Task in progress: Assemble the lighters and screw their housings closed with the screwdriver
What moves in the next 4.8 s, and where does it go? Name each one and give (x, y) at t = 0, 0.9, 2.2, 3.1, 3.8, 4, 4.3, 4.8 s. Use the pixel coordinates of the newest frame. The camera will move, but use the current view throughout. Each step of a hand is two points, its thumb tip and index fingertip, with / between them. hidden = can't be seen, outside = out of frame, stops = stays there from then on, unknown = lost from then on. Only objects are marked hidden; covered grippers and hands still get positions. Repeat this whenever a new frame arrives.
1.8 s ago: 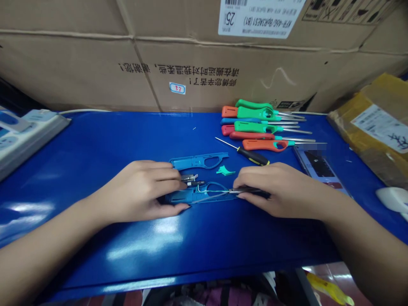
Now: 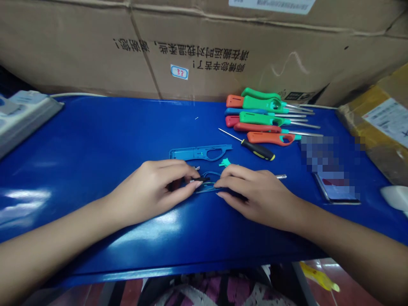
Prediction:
metal lighter nozzle with wires: (278, 177) (275, 175) (281, 177) (282, 178) (279, 177) (278, 176) (270, 177) (257, 179)
green plastic trigger: (226, 162) (226, 162) (226, 162) (226, 162) (226, 162) (226, 162) (226, 162) (221, 170)
right hand: (222, 193)/(215, 189) (221, 193)/(213, 190) (227, 190)/(218, 189) (228, 192)/(222, 189) (228, 190)/(219, 192) (228, 191)/(216, 191) (231, 177)/(222, 177) (233, 174)/(231, 177)

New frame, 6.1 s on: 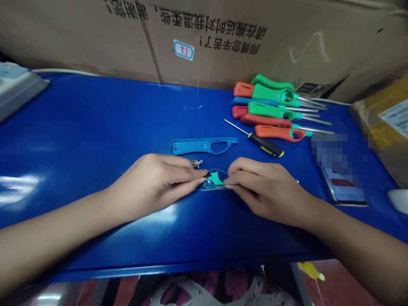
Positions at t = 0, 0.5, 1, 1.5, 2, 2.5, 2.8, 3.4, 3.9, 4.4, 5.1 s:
metal lighter nozzle with wires: (297, 181) hidden hidden hidden hidden hidden hidden hidden (292, 174) (292, 174) (249, 181)
left hand: (200, 184)/(210, 178) (200, 187)/(212, 177) (197, 194)/(212, 175) (198, 193)/(213, 176) (197, 193)/(212, 177) (200, 190)/(213, 169) (200, 190)/(212, 171) (200, 192)/(207, 174) (200, 194)/(207, 177) (201, 196)/(207, 178) (200, 195)/(217, 181)
right hand: (233, 186)/(228, 189) (232, 189)/(228, 191) (232, 189)/(227, 191) (231, 191)/(227, 191) (230, 191)/(226, 194) (229, 191)/(227, 193) (230, 189)/(228, 191) (231, 188)/(228, 190) (230, 189)/(227, 188) (230, 188)/(225, 189) (241, 182)/(233, 182)

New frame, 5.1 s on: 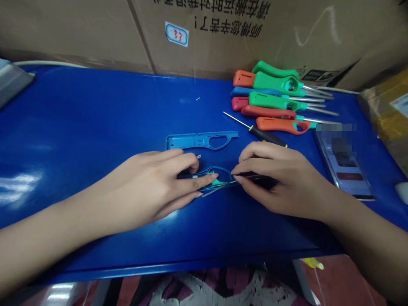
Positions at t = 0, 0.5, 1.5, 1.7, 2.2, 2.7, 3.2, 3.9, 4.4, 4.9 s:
metal lighter nozzle with wires: (250, 177) hidden hidden (248, 180) (255, 175) (245, 178) hidden hidden (290, 166) hidden
right hand: (242, 178)/(233, 178) (236, 190)/(231, 184) (240, 196)/(232, 194) (247, 188)/(235, 185) (251, 177)/(244, 177) (248, 182)/(236, 179) (239, 185)/(230, 184) (239, 189)/(233, 185) (234, 193)/(221, 188) (234, 192)/(230, 193)

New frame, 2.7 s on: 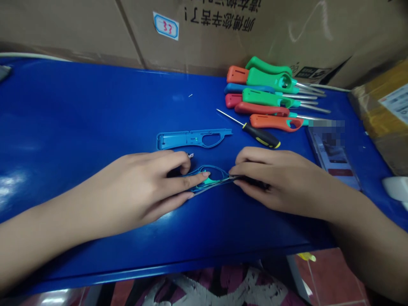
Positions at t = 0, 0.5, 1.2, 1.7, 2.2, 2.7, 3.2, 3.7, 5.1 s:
blue lighter housing half (base): (200, 184) (200, 185) (199, 186) (198, 186) (198, 186) (197, 187) (197, 187) (201, 182) (187, 179)
metal lighter nozzle with wires: (238, 177) hidden hidden (280, 163) hidden hidden hidden hidden hidden
clear lighter fuel tank with valve: (191, 156) (191, 156) (191, 156) (191, 156) (191, 156) (191, 156) (191, 156) (191, 156) (175, 161)
left hand: (189, 193)/(208, 177) (190, 194)/(209, 179) (189, 192)/(208, 176) (190, 193)/(208, 178) (190, 193)/(208, 178) (189, 193)/(208, 177) (190, 193)/(208, 178) (193, 195)/(206, 173) (168, 162)/(171, 158)
right hand: (241, 180)/(230, 178) (233, 183)/(223, 183) (232, 187)/(226, 184) (228, 192)/(214, 187) (228, 190)/(223, 192) (232, 191)/(227, 193) (231, 191)/(227, 194) (233, 189)/(231, 190) (229, 188)/(226, 190)

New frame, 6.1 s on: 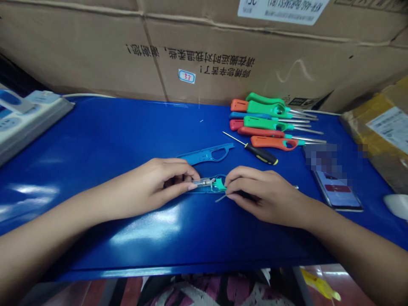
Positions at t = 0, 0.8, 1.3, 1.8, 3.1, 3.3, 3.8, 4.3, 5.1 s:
blue lighter housing half (base): (203, 189) (207, 189) (209, 189) (209, 191) (210, 191) (210, 191) (211, 192) stops
clear lighter fuel tank with valve: (200, 183) (206, 182) (207, 183) (207, 183) (207, 184) (207, 185) (210, 187) stops
left hand: (198, 186)/(202, 187) (205, 185)/(209, 182) (205, 186)/(209, 182) (204, 186)/(209, 183) (204, 187)/(209, 183) (204, 187)/(211, 185) (206, 191)/(213, 189) (209, 192)/(217, 193) (209, 191)/(218, 186)
right hand: (233, 195)/(229, 197) (233, 184)/(224, 184) (234, 184)/(227, 187) (233, 185)/(227, 187) (234, 188)/(227, 189) (234, 187)/(229, 190) (233, 187)/(227, 188) (233, 188)/(227, 190) (233, 185)/(229, 187)

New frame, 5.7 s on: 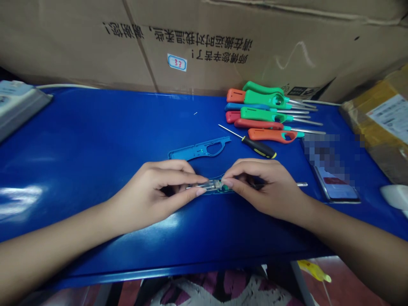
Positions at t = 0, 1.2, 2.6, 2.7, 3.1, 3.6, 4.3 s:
blue lighter housing half (base): (209, 190) (208, 188) (203, 181) (203, 180) (205, 178) (210, 177) (208, 177)
metal lighter nozzle with wires: (302, 184) (302, 184) (302, 184) (302, 184) (288, 182) (273, 178) (254, 179)
clear lighter fuel tank with valve: (207, 185) (208, 183) (200, 182) (200, 181) (198, 179) (204, 180) (198, 178)
left hand: (201, 191)/(214, 181) (202, 185)/(214, 179) (193, 185)/(201, 182) (193, 185)/(201, 181) (192, 186)/(201, 177) (194, 187)/(213, 176) (188, 187)/(215, 180)
right hand: (227, 182)/(224, 185) (228, 181)/(226, 183) (226, 202)/(206, 181) (226, 204)/(205, 181) (234, 189)/(217, 156) (247, 180)/(243, 175) (237, 181)/(235, 181)

